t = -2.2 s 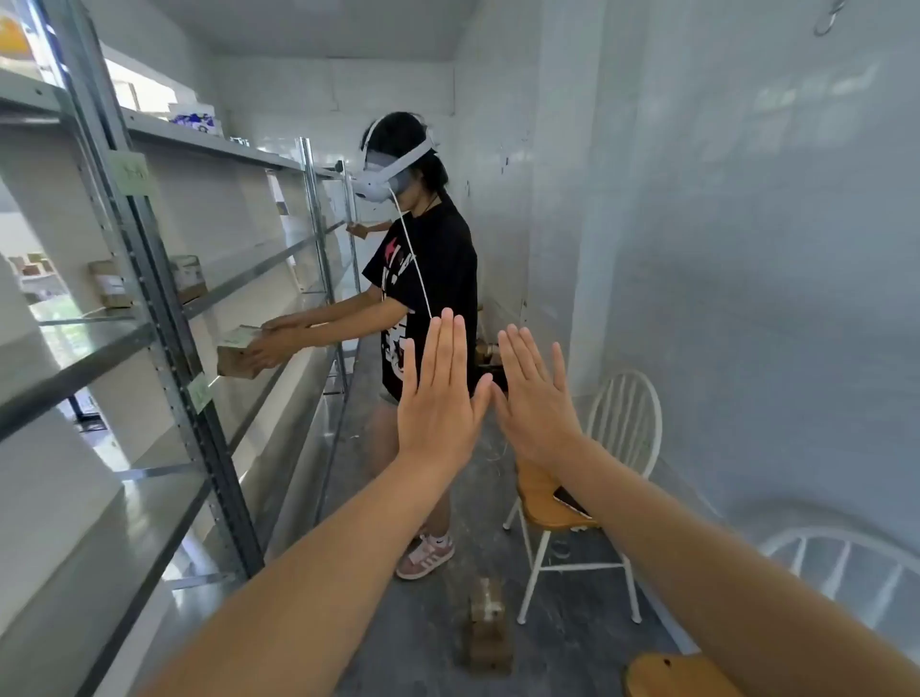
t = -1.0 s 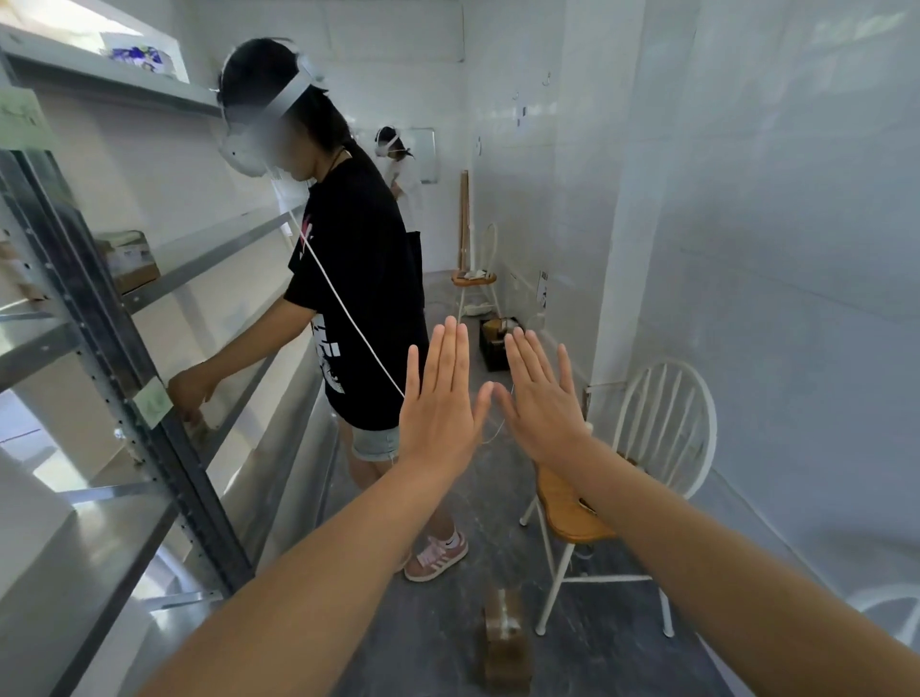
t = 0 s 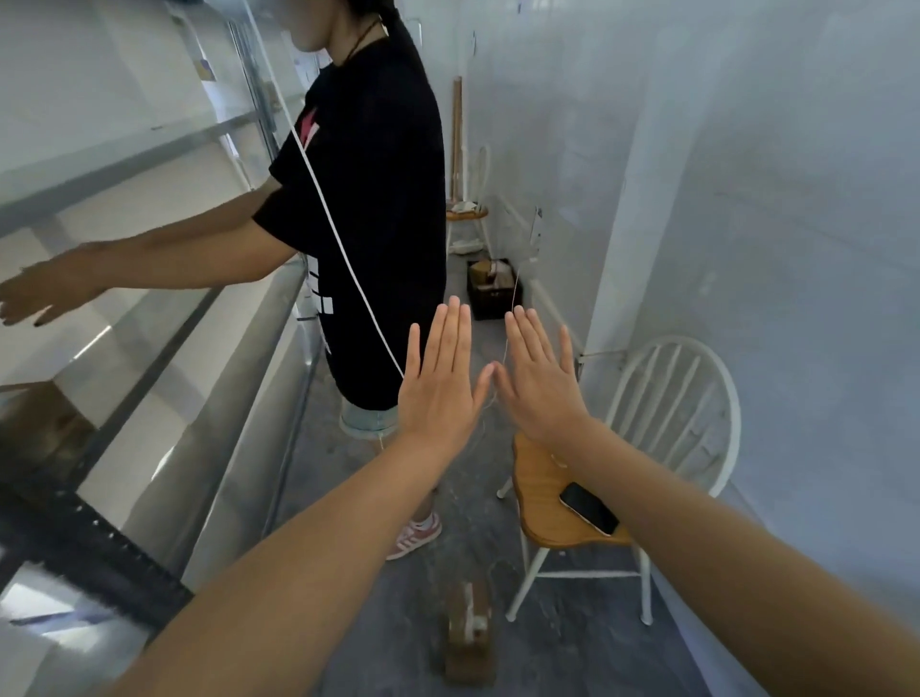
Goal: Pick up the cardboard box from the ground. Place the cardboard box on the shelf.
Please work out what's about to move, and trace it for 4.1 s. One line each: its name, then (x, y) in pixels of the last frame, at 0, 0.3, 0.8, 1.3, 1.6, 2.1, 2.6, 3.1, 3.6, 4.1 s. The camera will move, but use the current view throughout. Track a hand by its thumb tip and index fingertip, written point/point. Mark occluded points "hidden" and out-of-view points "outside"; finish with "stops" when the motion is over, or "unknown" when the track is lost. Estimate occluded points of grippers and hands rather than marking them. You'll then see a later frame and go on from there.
taped cardboard box with green note and shipping label: (469, 615) (469, 615) (469, 615) (469, 615) (469, 615) (469, 615) (469, 620) (458, 595) (424, 539) (377, 487)
left hand: (489, 361)/(456, 310) (467, 340)/(441, 297) (448, 357)/(429, 319) (465, 429)/(446, 407) (457, 477)/(439, 456) (450, 579)/(433, 566) (443, 602)/(456, 621) (432, 585)/(449, 601) (392, 539)/(399, 551) (337, 500)/(337, 492)
right hand: (496, 360)/(512, 314) (473, 341)/(490, 301) (455, 358)/(470, 328) (472, 431)/(485, 409) (476, 483)/(485, 468) (483, 576)/(493, 559) (490, 597)/(485, 611) (473, 571)/(470, 590) (447, 513)/(446, 536) (407, 474)/(397, 484)

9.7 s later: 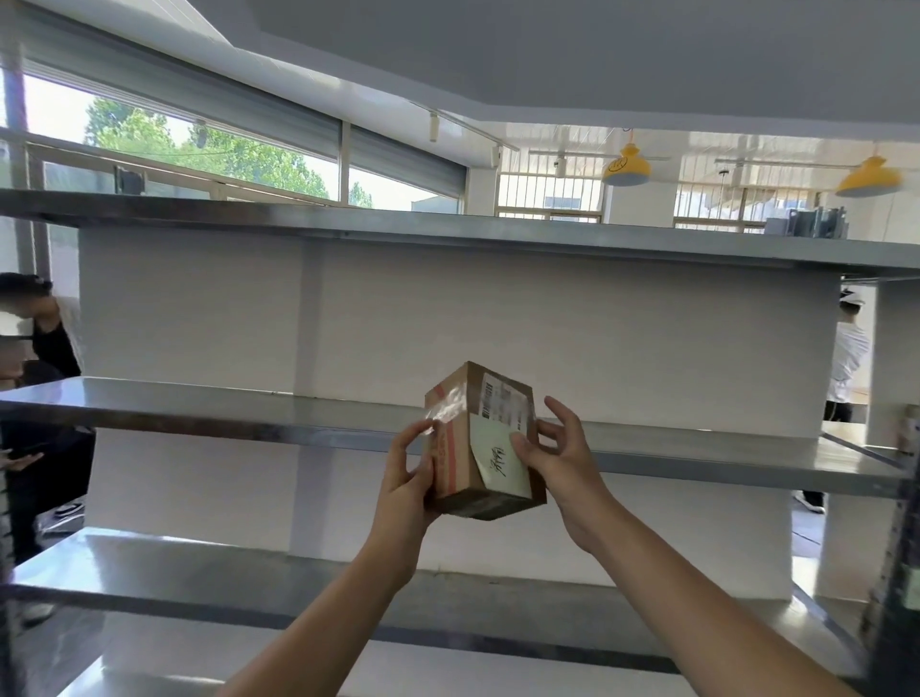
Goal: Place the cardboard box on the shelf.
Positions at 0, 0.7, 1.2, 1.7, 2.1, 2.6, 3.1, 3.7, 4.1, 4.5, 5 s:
taped cardboard box with green note and shipping label: (483, 440) (520, 454) (502, 430) (498, 425) (493, 450) (512, 457) (459, 507) (193, 594) outside outside outside
left hand: (430, 457)/(434, 423) (510, 526)/(482, 440) (456, 464)/(435, 422) (418, 425)/(428, 428) (424, 459)/(433, 453) (434, 462)/(446, 463) (377, 521)/(388, 505) (9, 677)/(63, 625) outside outside outside
right hand: (511, 431)/(541, 395) (548, 436)/(565, 397) (551, 422)/(561, 391) (565, 441)/(558, 423) (580, 453)/(555, 427) (591, 450)/(564, 426) (532, 479)/(500, 459) (308, 530)/(262, 519) (36, 564)/outside outside outside

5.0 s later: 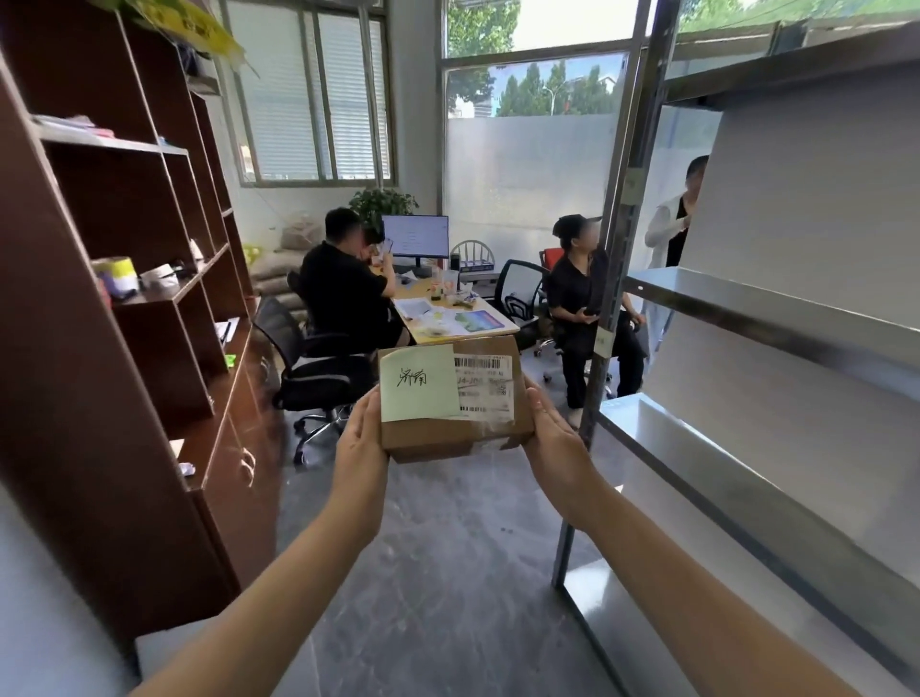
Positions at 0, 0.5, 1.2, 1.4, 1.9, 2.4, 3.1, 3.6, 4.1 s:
taped cardboard box with green note and shipping label: (454, 398) (471, 330) (446, 324) (423, 319) (389, 303) (413, 306) (465, 285) (511, 311) (565, 355)
left hand: (381, 392)/(398, 382) (414, 327)/(422, 321) (395, 319)/(400, 314) (375, 315)/(381, 311) (346, 296)/(354, 296) (375, 297)/(384, 297) (435, 276)/(440, 274) (486, 302)/(493, 296) (549, 330)/(556, 336)
right hand: (529, 393)/(506, 368) (526, 332)/(506, 314) (490, 320)/(475, 307) (468, 315)/(451, 303) (428, 300)/(419, 291) (448, 302)/(437, 300) (496, 276)/(487, 283) (543, 302)/(536, 309) (600, 359)/(593, 366)

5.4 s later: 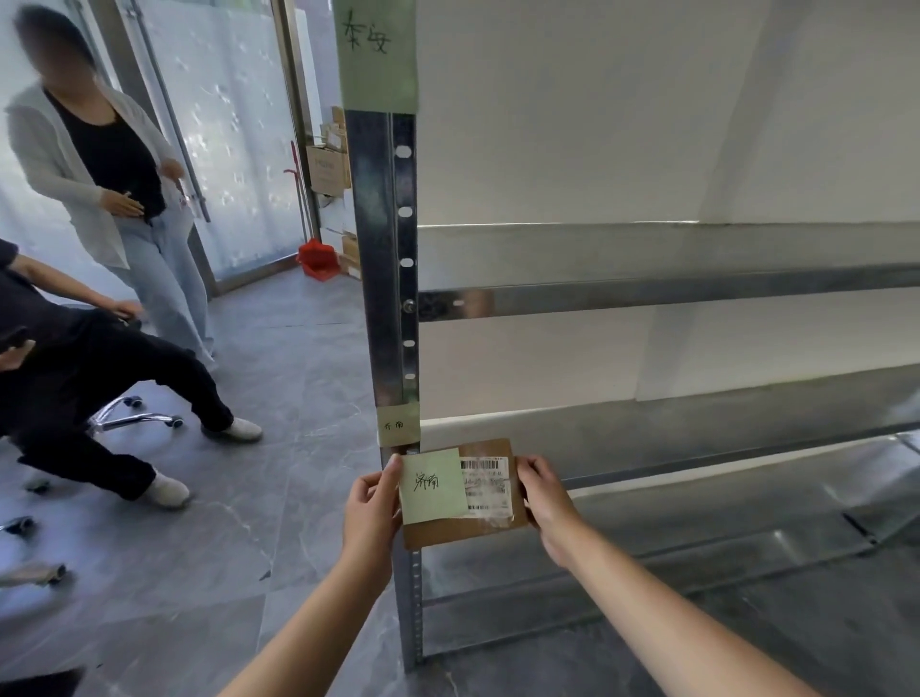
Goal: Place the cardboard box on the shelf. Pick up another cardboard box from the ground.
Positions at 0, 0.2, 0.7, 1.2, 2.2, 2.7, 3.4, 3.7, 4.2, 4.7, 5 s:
taped cardboard box with green note and shipping label: (463, 493) (484, 484) (518, 444) (508, 451) (491, 447) (491, 447) (491, 447) (491, 447) hidden hidden hidden
left hand: (398, 461)/(403, 476) (419, 455)/(426, 468) (462, 437)/(467, 427) (450, 450)/(470, 444) (453, 423)/(445, 416) (536, 417)/(525, 393) outside/(905, 461) outside outside outside outside
right hand: (518, 461)/(505, 473) (541, 452)/(525, 464) (575, 425)/(551, 436) (561, 434)/(545, 446) (554, 417)/(543, 424) (592, 410)/(594, 391) outside outside outside outside outside

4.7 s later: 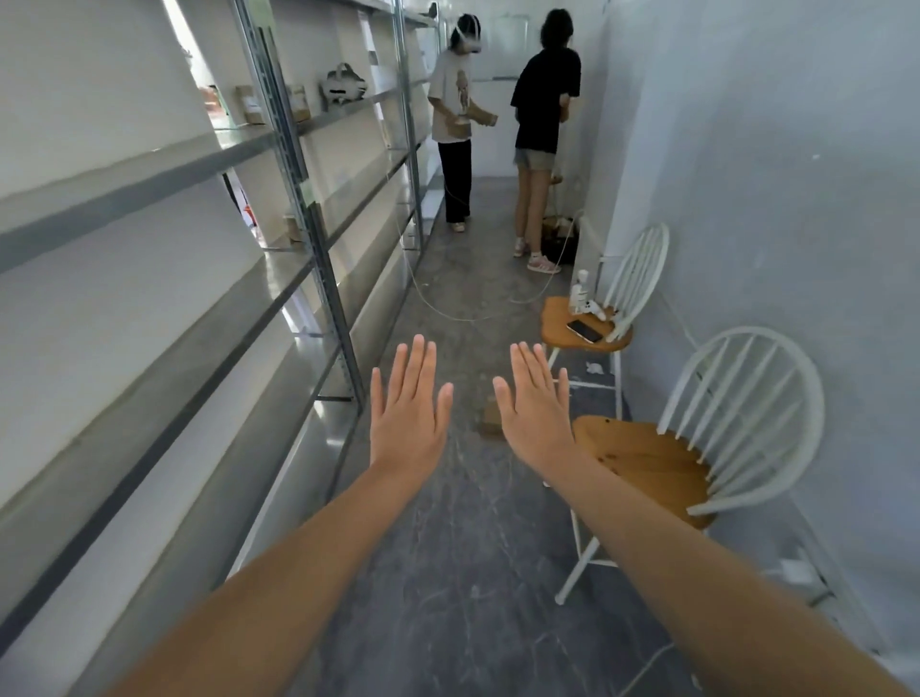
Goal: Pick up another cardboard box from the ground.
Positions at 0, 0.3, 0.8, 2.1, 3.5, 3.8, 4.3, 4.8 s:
left hand: (444, 384)/(426, 342) (421, 329)/(412, 296) (419, 304)/(413, 276) (486, 239)/(478, 222) (483, 258)/(479, 257) (487, 285)/(480, 284) (479, 367)/(475, 368) (484, 409)/(484, 418)
right hand: (503, 376)/(519, 345) (467, 329)/(486, 305) (452, 303)/(472, 285) (506, 243)/(516, 233) (501, 256)/(509, 253) (513, 286)/(518, 283) (514, 363)/(520, 361) (518, 402)/(516, 415)

